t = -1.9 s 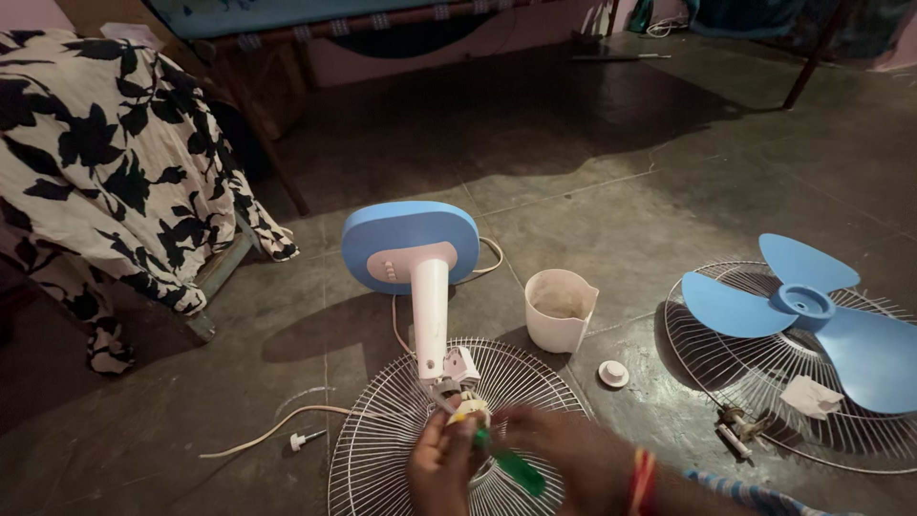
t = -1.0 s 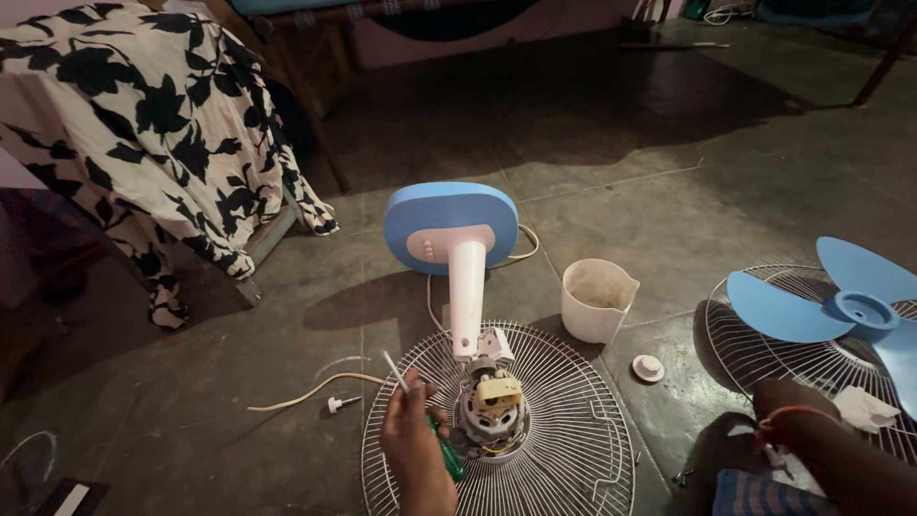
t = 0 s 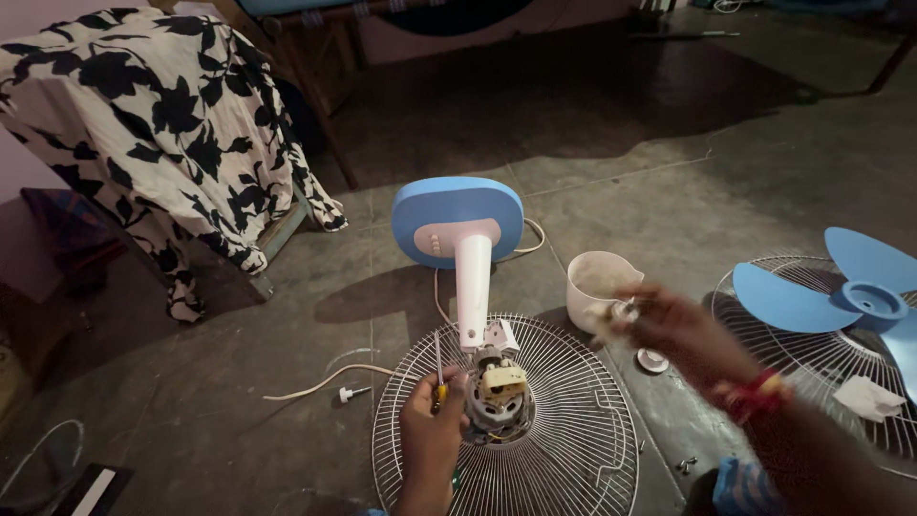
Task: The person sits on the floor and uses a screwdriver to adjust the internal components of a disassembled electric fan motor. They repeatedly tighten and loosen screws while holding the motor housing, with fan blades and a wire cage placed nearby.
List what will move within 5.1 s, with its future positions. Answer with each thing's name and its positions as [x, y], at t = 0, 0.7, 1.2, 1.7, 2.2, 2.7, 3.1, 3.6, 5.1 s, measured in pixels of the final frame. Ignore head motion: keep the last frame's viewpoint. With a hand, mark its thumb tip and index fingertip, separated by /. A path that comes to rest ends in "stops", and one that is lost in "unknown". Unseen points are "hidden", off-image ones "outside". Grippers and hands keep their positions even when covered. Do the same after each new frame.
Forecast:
green and yellow screwdriver: [441, 397] [453, 409] [476, 422] stops
cream plastic gearbox cover with gear shaft: [616, 315] [559, 371] [517, 412] [509, 417] [514, 411] stops
left hand: [461, 381]/[462, 375] [475, 395]/[476, 393] [503, 410]/[503, 409] [492, 411]/[493, 410] [491, 409]/[496, 410] [490, 409]/[494, 410] [486, 406]/[483, 406] [489, 411]/[481, 409] [498, 410]/[496, 407]
right hand: [627, 327]/[615, 306] [512, 469]/[525, 447] [525, 439]/[542, 421] [520, 444]/[521, 430] [529, 437]/[534, 428] [539, 429]/[529, 419] [541, 421]/[531, 403] [521, 437]/[529, 401] [536, 414]/[546, 375]

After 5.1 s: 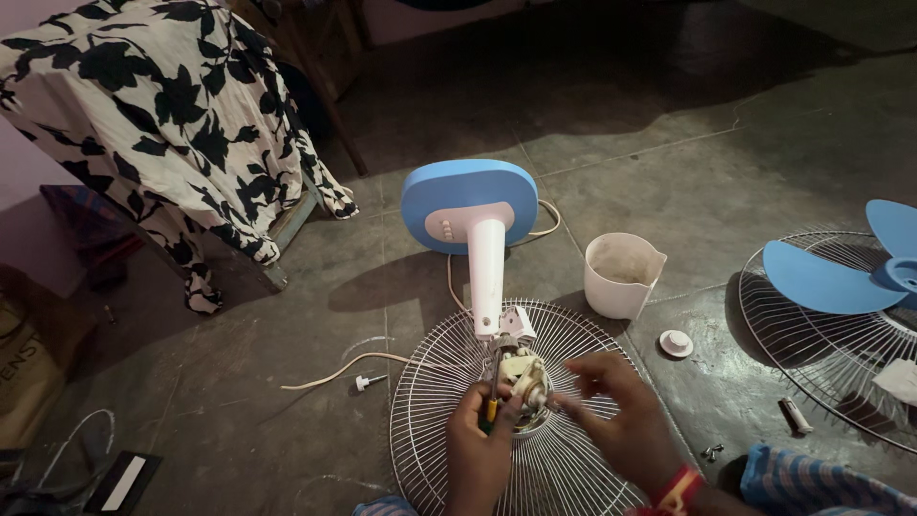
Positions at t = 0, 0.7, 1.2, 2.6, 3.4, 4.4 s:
left hand: [518, 398]/[515, 395] [512, 394]/[515, 387] [507, 397]/[508, 386] [511, 392]/[507, 420] [523, 412]/[524, 404] [510, 402]/[503, 391]
right hand: [557, 403]/[567, 362] [565, 396]/[552, 382] [576, 383]/[557, 373] [556, 430]/[562, 414] [550, 421]/[557, 400] [554, 412]/[553, 393]

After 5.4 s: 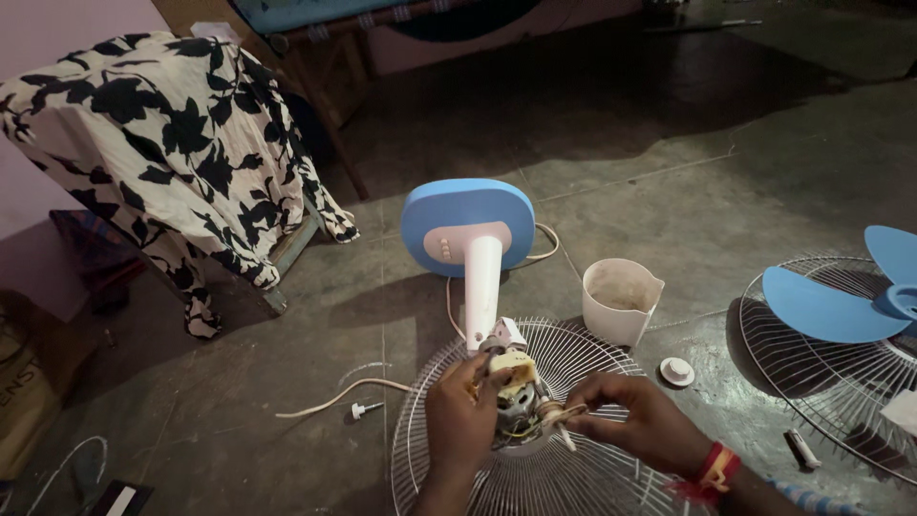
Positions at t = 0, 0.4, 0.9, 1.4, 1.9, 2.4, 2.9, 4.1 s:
green and yellow screwdriver: [474, 391] [458, 384] [468, 380] [474, 383] [479, 388] [486, 386] [475, 441] [498, 435]
cream plastic gearbox cover with gear shaft: [557, 419] [542, 417] [535, 397] [534, 393] [536, 386] [542, 385] [539, 391] [538, 398]
left hand: [505, 371]/[490, 356] [497, 365]/[482, 355] [506, 368]/[487, 354] [513, 373]/[498, 358] [517, 377]/[503, 361] [527, 382]/[514, 367] [509, 420]/[502, 413] [524, 416]/[518, 403]
right hand: [573, 426]/[571, 418] [565, 422]/[562, 414] [550, 405]/[547, 388] [549, 403]/[546, 387] [546, 392]/[549, 374] [549, 392]/[559, 375] [562, 395]/[565, 390] [563, 401]/[562, 395]

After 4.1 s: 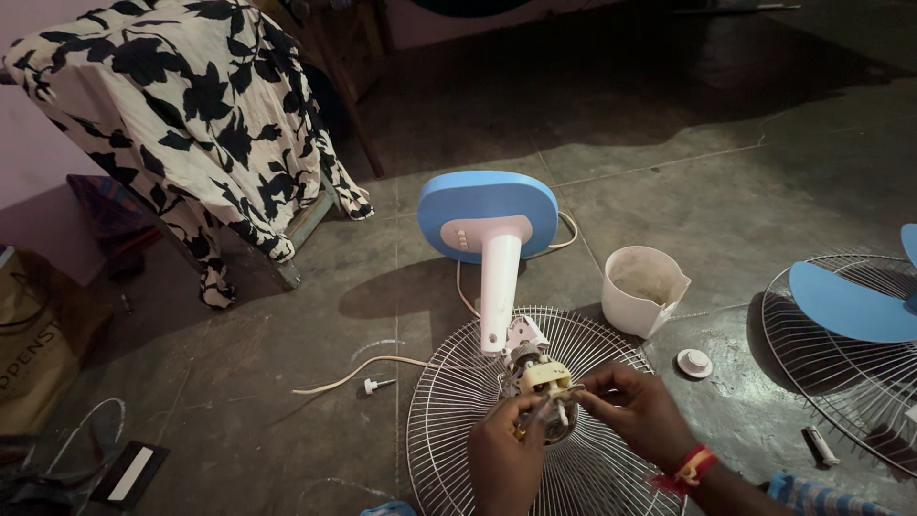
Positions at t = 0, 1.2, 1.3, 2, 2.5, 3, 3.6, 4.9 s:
left hand: [546, 412]/[539, 399] [536, 409]/[526, 387] [540, 410]/[532, 384] [542, 415]/[531, 395] [549, 415]/[535, 406] [536, 407]/[521, 373] [530, 403]/[520, 376] [525, 409]/[515, 376]
right hand: [583, 398]/[582, 392] [574, 407]/[557, 381] [585, 394]/[574, 366] [583, 392]/[580, 380] [578, 390]/[575, 377] [570, 394]/[564, 371] [570, 402]/[573, 394] [754, 486]/[764, 483]

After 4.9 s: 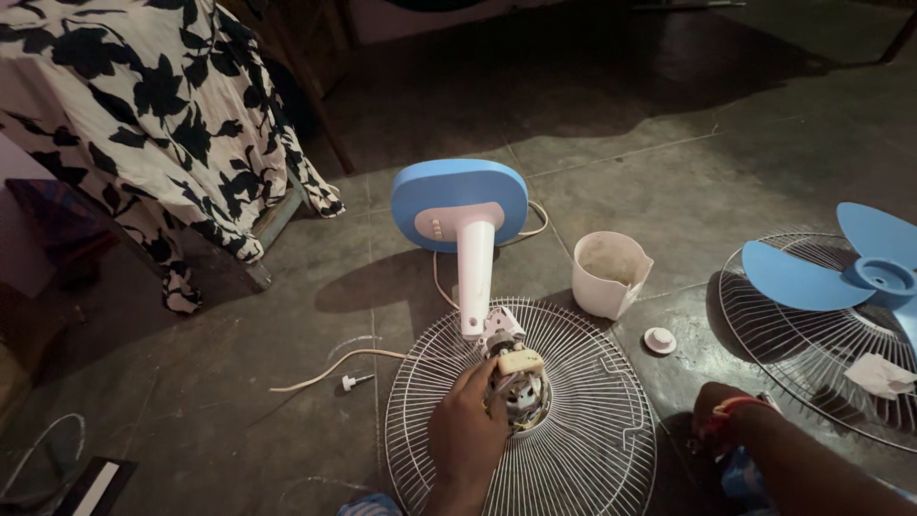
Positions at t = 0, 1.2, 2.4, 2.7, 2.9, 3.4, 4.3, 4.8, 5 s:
green and yellow screwdriver: [490, 403] [473, 400] [475, 400] [474, 403] [472, 404] [468, 411] [494, 446] [551, 451] [551, 445]
left hand: [500, 390]/[489, 358] [500, 379]/[493, 359] [501, 380]/[495, 360] [501, 380]/[495, 362] [500, 382]/[491, 363] [503, 387]/[504, 395] [511, 384]/[517, 394] stops
right hand: [717, 451]/[726, 447] [529, 403]/[524, 389] [520, 391]/[514, 357] [517, 390]/[514, 359] [515, 395]/[514, 361] [522, 396]/[524, 381] [510, 486]/[509, 458] [552, 476]/[551, 464] [557, 474]/[559, 460]

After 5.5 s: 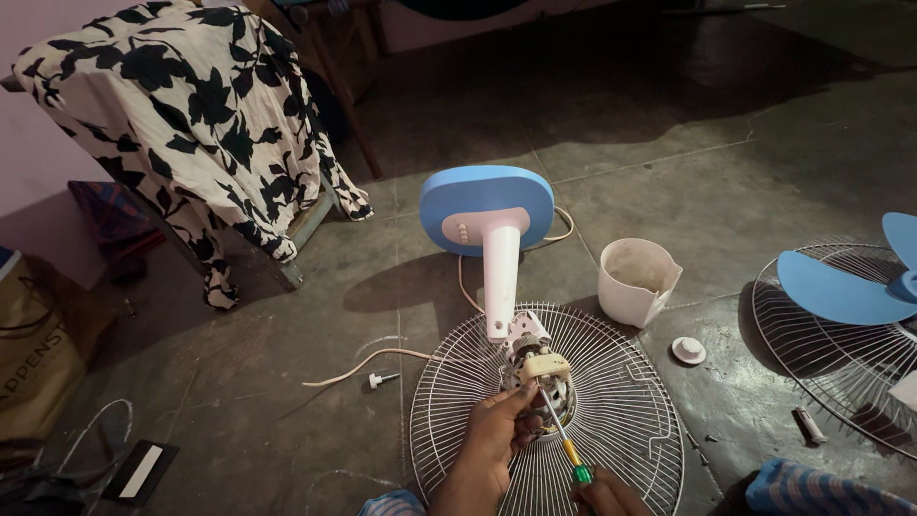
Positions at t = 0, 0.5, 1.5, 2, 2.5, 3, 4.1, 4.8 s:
left hand: [531, 385]/[539, 396] [532, 386]/[541, 397] [531, 383]/[542, 396] [551, 398]/[559, 413] [549, 396]/[563, 403] [559, 402]/[559, 412] [523, 378]/[523, 353] [527, 381]/[522, 370]
right hand: [580, 480]/[584, 476] [578, 490]/[576, 479] [579, 474]/[570, 481] [573, 469]/[563, 479] [589, 462]/[555, 468] [572, 470]/[567, 472] [578, 438]/[556, 457] [562, 417]/[552, 440]

